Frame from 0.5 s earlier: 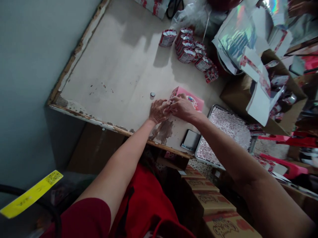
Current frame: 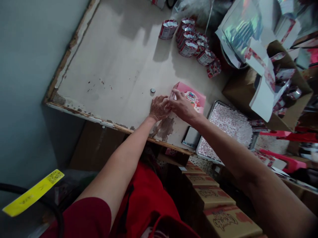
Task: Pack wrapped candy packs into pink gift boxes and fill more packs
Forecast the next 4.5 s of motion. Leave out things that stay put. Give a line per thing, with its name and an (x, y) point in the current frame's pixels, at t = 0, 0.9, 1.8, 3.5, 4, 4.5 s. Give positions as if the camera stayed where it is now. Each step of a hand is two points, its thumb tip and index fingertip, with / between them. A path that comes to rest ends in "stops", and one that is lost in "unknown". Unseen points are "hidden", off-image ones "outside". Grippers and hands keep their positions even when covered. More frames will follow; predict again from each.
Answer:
pink strawberry gift box: (189, 100) (188, 100) (179, 183) (182, 159) hidden hidden
pink strawberry gift box: hidden hidden hidden hidden (301, 27) (295, 9)
left hand: (170, 110)/(170, 101) (181, 103)/(177, 90) (179, 177)/(174, 158) (175, 163)/(174, 162) (218, 95)/(216, 94) (259, 51)/(258, 41)
right hand: (174, 107)/(167, 101) (191, 115)/(193, 106) (178, 197)/(173, 188) (168, 161)/(164, 159) unknown

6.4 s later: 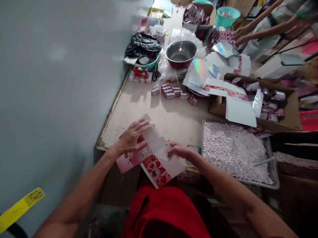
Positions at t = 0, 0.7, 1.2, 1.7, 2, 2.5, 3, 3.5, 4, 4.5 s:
pink strawberry gift box: (150, 154) (144, 156) (149, 146) (153, 149) (156, 151) (154, 151) (155, 150) (151, 151) (149, 147) (155, 154)
left hand: (146, 140)/(150, 127) (140, 149)/(143, 150) (157, 147)/(155, 146) (164, 141)/(163, 143) (157, 146)/(155, 144) (139, 141)/(137, 136) (148, 143)/(151, 139) (146, 142)/(149, 138) (134, 140)/(136, 140) (135, 143)/(137, 148)
right hand: (168, 156)/(162, 151) (160, 152)/(159, 150) (155, 130)/(152, 130) (158, 145)/(160, 136) (171, 149)/(171, 141) (168, 145)/(166, 137) (162, 143)/(160, 139) (161, 132)/(155, 130) (153, 136)/(151, 126) (157, 155)/(158, 147)

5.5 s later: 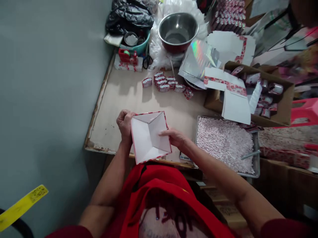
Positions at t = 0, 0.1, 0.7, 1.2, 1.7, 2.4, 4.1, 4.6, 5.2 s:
pink strawberry gift box: (150, 137) (145, 129) (134, 94) (126, 94) stops
red foil candy pack: (147, 82) (147, 82) (147, 82) (147, 82) (145, 79) (123, 90) hidden hidden hidden
bunch of red foil candy packs: (163, 86) (163, 86) (163, 86) (163, 86) (162, 88) (131, 89) (131, 92) stops
pair of red foil candy packs: (159, 77) (159, 77) (159, 77) (159, 77) (159, 77) (159, 77) (159, 77) (159, 80) (128, 105)
pair of red foil candy packs: (179, 87) (179, 87) (179, 87) (179, 87) (179, 87) (179, 87) (179, 87) (175, 88) (158, 86)
left hand: (134, 113)/(130, 120) (130, 103)/(126, 110) (120, 88)/(117, 91) (138, 85)/(137, 78) (147, 81)/(147, 79) (125, 91)/(125, 91) (121, 102)/(113, 94) (162, 83)/(163, 74) (130, 107)/(128, 97)
right hand: (158, 136)/(154, 128) (157, 130)/(150, 121) (133, 111)/(129, 106) (163, 87)/(160, 82) (160, 90)/(159, 84) (130, 89)/(128, 89) (148, 91)/(144, 83) (176, 90)/(168, 85) (152, 90)/(156, 78)

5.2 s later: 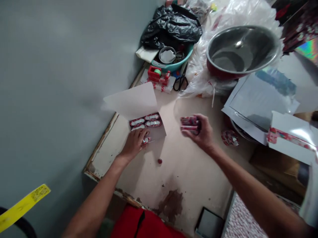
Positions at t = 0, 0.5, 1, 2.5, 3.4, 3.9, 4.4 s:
pink strawberry gift box: (146, 126) (146, 126) (146, 131) (189, 194) (185, 201) (187, 194) (189, 197)
bunch of red foil candy packs: (153, 120) (153, 120) (152, 122) (199, 193) hidden hidden hidden
pair of red foil candy packs: (144, 138) (140, 138) (142, 138) (178, 196) hidden hidden hidden
pair of red foil candy packs: (190, 124) (154, 134) (157, 134) (184, 193) hidden hidden hidden
left hand: (146, 142)/(147, 129) (143, 143)/(143, 132) (131, 127)/(132, 126) (184, 195)/(182, 177) (177, 181)/(182, 178) (175, 208)/(189, 188) (160, 203)/(162, 195)
right hand: (182, 131)/(192, 117) (148, 140)/(147, 131) (161, 128)/(164, 123) (200, 210)/(205, 195) (211, 201)/(207, 189) (184, 218)/(196, 201) (184, 211)/(187, 191)

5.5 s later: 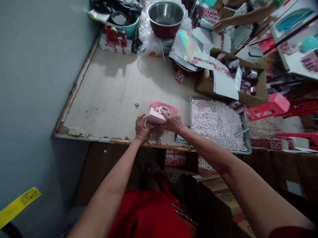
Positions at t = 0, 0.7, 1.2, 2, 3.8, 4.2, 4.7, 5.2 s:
pink strawberry gift box: (162, 113) (162, 113) (163, 114) (166, 113) (269, 210) outside (243, 212) (217, 175)
left hand: (152, 124)/(148, 117) (151, 122)/(148, 117) (154, 122)/(157, 114) (160, 124)/(162, 117) (227, 172)/(221, 158) (239, 200)/(221, 177) (205, 192)/(195, 181) (196, 171)/(190, 165)
right hand: (161, 125)/(163, 111) (161, 124)/(163, 112) (163, 125)/(162, 112) (170, 122)/(165, 115) (271, 230)/(259, 213) outside/(237, 224) (210, 221)/(196, 213) (199, 174)/(194, 173)

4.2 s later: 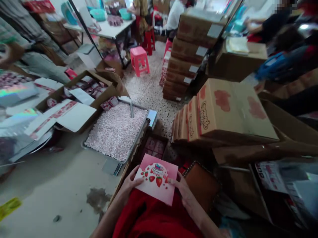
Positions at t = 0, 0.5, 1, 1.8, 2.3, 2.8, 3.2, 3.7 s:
pink strawberry gift box: (157, 178) (157, 172) (155, 150) (152, 142) (145, 144) hidden hidden hidden
red foil candy pack: (56, 151) (56, 151) (56, 151) (56, 151) (56, 151) (56, 151) (56, 151) outside
left hand: (143, 179)/(142, 166) (150, 183)/(148, 180) (153, 160)/(150, 161) (151, 167)/(151, 164) (132, 187)/(135, 184) (64, 200)/(62, 199) outside outside
right hand: (169, 181)/(170, 170) (171, 185)/(170, 187) (155, 159)/(157, 159) (153, 146)/(155, 147) (164, 167)/(166, 167) (135, 178)/(138, 178) (54, 162)/(62, 149) outside

